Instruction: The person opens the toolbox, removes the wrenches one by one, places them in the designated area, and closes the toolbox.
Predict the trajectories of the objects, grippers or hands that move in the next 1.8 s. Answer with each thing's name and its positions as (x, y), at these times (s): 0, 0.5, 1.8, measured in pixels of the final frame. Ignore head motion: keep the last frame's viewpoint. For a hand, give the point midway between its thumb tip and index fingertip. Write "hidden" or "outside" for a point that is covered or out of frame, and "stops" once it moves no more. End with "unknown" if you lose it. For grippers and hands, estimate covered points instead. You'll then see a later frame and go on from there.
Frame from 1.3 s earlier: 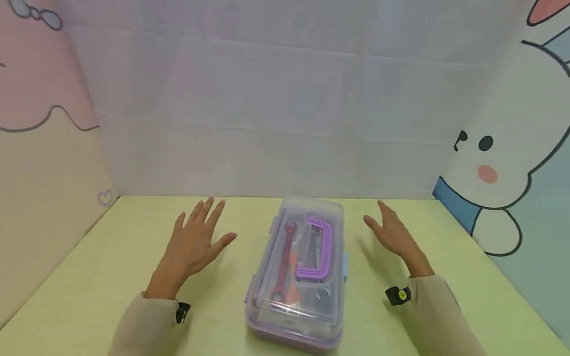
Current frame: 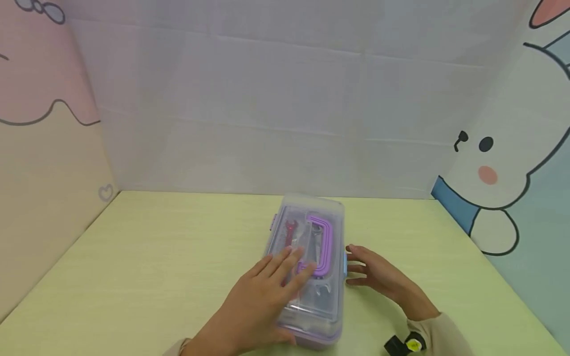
purple toolbox with clear lid: (299, 270) (299, 270) (299, 254)
right hand: (345, 247) (337, 258) (334, 251)

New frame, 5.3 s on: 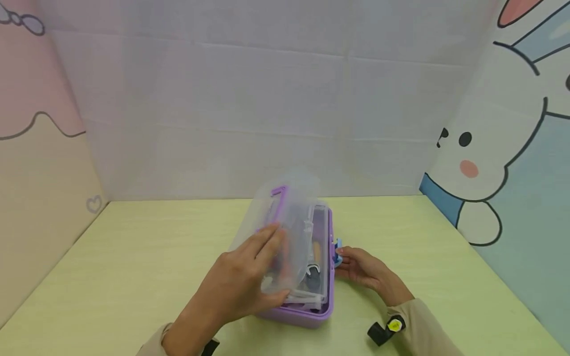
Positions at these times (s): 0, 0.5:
left hand: (284, 262) (242, 244)

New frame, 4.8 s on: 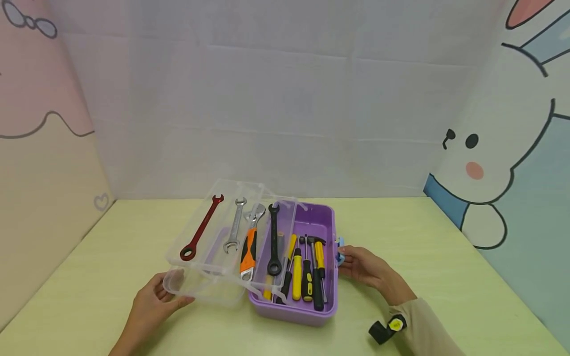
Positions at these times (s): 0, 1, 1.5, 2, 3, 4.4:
right hand: (335, 251) (341, 250) (352, 228) (333, 217) (289, 212) (272, 223)

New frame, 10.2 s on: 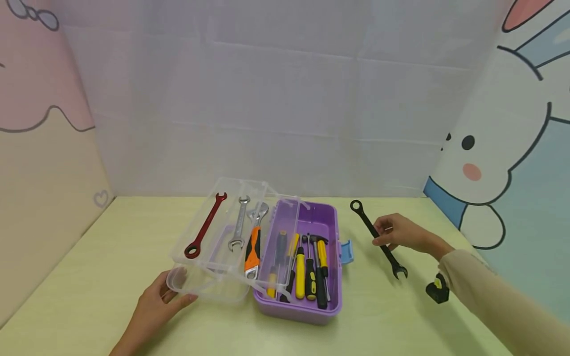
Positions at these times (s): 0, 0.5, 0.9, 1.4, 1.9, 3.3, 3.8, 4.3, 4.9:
black combination wrench: (379, 238) (373, 250) (374, 257) (374, 259) stops
right hand: (374, 240) (367, 250) (369, 257) (369, 260) (370, 263) (376, 259) (375, 252) (370, 244) (366, 236)

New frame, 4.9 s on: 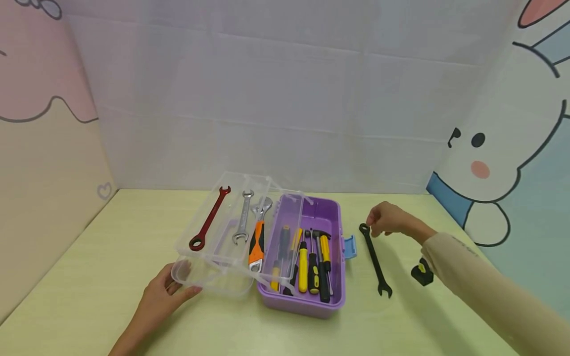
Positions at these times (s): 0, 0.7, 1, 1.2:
right hand: (369, 232) (358, 220) (352, 215) (345, 214)

